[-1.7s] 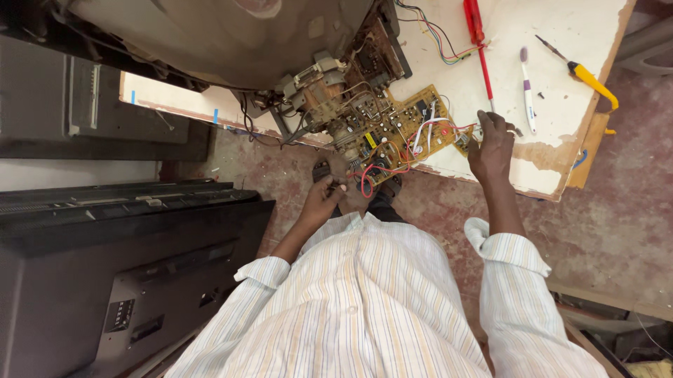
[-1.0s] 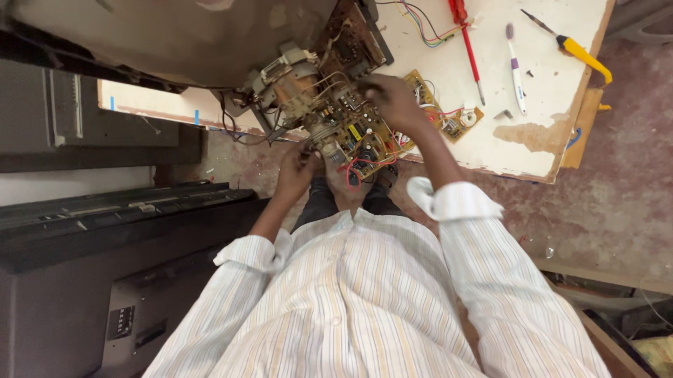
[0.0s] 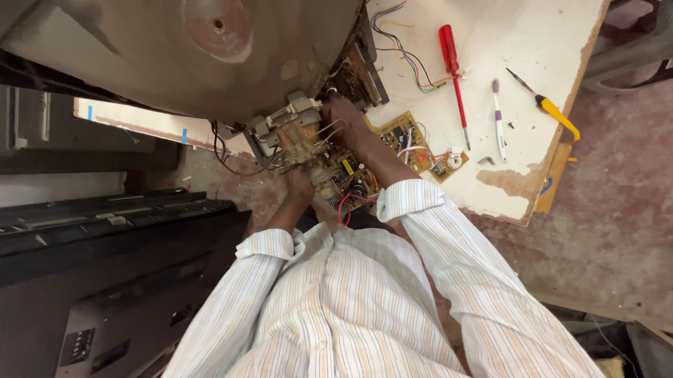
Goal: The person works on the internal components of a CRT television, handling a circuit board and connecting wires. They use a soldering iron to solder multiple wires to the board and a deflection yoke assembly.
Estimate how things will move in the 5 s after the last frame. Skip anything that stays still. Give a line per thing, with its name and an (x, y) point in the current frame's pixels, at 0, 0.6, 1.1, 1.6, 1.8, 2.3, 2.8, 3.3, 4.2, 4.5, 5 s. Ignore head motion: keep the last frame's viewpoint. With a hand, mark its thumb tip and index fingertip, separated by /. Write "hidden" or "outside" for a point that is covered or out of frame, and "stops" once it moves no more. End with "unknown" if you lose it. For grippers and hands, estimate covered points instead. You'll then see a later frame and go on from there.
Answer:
multicolored wire harness: (410, 61) (410, 61) (410, 61) (410, 61) (410, 61) (410, 61) (410, 61) (410, 61) (410, 61) (410, 61) (480, 121)
left hand: (311, 176)/(313, 159) (321, 176)/(322, 161) (329, 173)/(328, 157) (338, 167)/(335, 151) (339, 167)/(335, 151) (343, 159)/(337, 142) (343, 161)/(336, 143) (352, 149)/(341, 132) (319, 180)/(319, 173) (327, 193)/(327, 183) (330, 253)/(343, 236)
right hand: (327, 128)/(333, 124) (330, 121)/(334, 108) (338, 131)/(337, 120) (327, 120)/(323, 113) (327, 117)/(319, 110) (337, 131)/(331, 122) (310, 106)/(306, 94) (342, 102)/(341, 96) (373, 90)/(372, 79) (413, 77)/(432, 52) (465, 161)/(470, 153)

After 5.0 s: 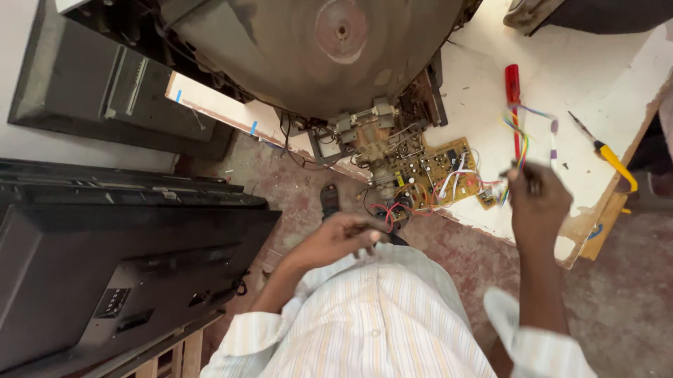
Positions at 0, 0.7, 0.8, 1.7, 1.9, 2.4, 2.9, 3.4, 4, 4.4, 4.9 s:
multicolored wire harness: (520, 142) (493, 284) (456, 301) (379, 318) (399, 320) (430, 322) (451, 316) (435, 300) (442, 253) (440, 227) (438, 224)
left hand: (380, 237)/(389, 226) (416, 264)/(428, 247) (419, 284)/(431, 267) (395, 290)/(403, 254) (400, 284)/(403, 246) (398, 289)/(380, 271) (422, 274)/(418, 263) (420, 258)/(426, 260) (429, 232)/(435, 231) (447, 243)/(454, 249) (444, 234)/(448, 231)
right hand: (510, 171)/(515, 165) (469, 277)/(469, 268) (431, 308)/(427, 295) (410, 337)/(408, 336) (440, 335)/(439, 322) (494, 282)/(493, 274) (469, 249)/(474, 243) (434, 264)/(435, 255) (453, 220)/(451, 217) (441, 195)/(431, 186) (439, 199)/(432, 186)

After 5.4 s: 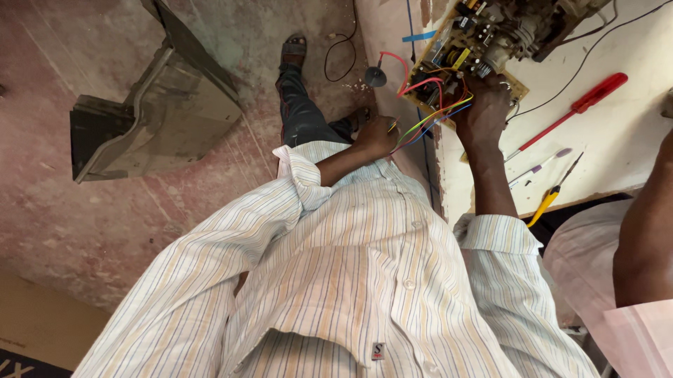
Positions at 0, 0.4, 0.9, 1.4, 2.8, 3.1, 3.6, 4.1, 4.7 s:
multicolored wire harness: (426, 120) (433, 114) (432, 109) (443, 118) (380, 41) (384, 72) (408, 73) stops
left hand: (397, 128)/(396, 128) (403, 131)/(405, 100) (405, 131)/(408, 97) (428, 134)/(420, 141) (368, 47)/(365, 54) (368, 78)/(364, 78) (411, 86)/(407, 89) stops
right hand: (454, 95)/(462, 78) (448, 91)/(453, 76) (449, 81)/(451, 70) (459, 81)/(463, 71) (469, 81)/(465, 65) (480, 72)/(477, 65) (443, 83)/(454, 58) (439, 74)/(449, 49) (433, 68)/(445, 49)

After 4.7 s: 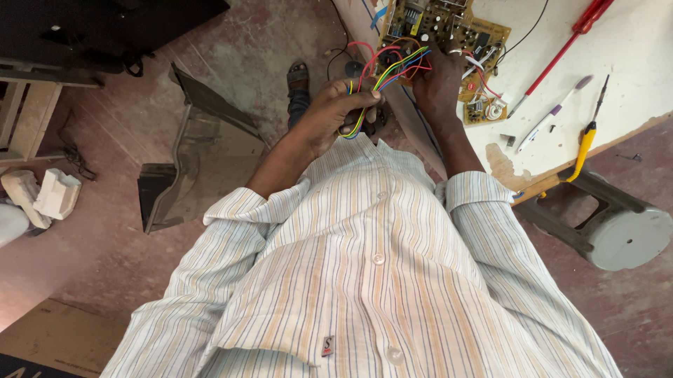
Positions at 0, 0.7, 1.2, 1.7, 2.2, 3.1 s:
multicolored wire harness: (381, 82) (369, 71) (360, 59) (414, 52) (428, 55) (436, 60)
left hand: (375, 96)/(376, 96) (360, 96)/(361, 99) (329, 62)/(335, 66) (391, 51)/(408, 28) (425, 43)/(424, 44) (434, 56)/(431, 61)
right hand: (409, 65)/(414, 43) (404, 62)/(418, 48) (416, 64)/(426, 42) (445, 85)/(451, 62) (441, 46)/(443, 34) (441, 57)/(442, 51)

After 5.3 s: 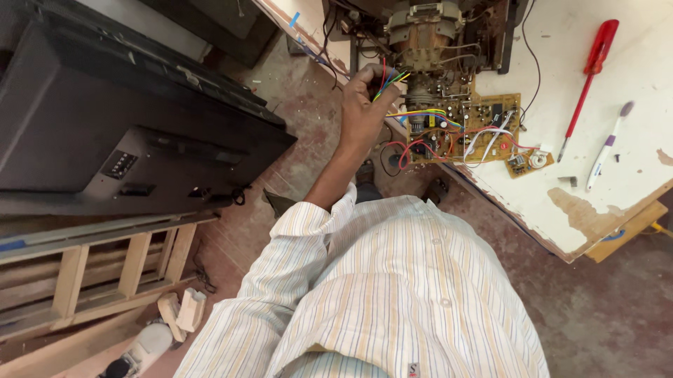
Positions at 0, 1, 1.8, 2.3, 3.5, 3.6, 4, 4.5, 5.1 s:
multicolored wire harness: (405, 111) (421, 117) (416, 117) stops
yellow soldering iron: hidden (498, 189) (470, 158) (473, 152) (456, 155) (456, 156) (468, 150) (457, 163) (447, 165)
left hand: (396, 86)/(396, 78) (418, 75)/(414, 75) (414, 73)/(411, 74) (413, 72)/(411, 73) stops
right hand: (656, 199)/outside (498, 198)/(516, 173) (478, 170)/(486, 150) (481, 164)/(488, 146) (460, 169)/(464, 149) (461, 170)/(467, 149) (474, 160)/(484, 140) (460, 169)/(466, 150) (447, 173)/(454, 151)

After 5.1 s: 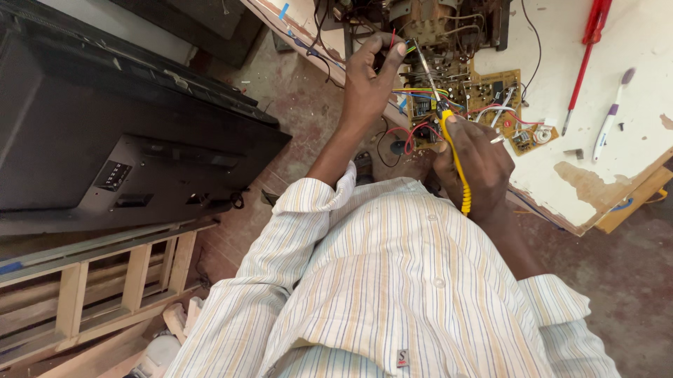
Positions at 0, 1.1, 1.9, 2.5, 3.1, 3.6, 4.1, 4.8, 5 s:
yellow soldering iron: (448, 123) (476, 115) (464, 115) (453, 122) (455, 124) (461, 120) stops
right hand: (447, 142)/(452, 116) (484, 132)/(491, 108) (470, 133)/(476, 113) (456, 140)/(461, 117) (456, 141)/(459, 117) (468, 135)/(473, 114) (463, 140)/(466, 115) (466, 140)/(471, 114) (467, 140)/(472, 116)

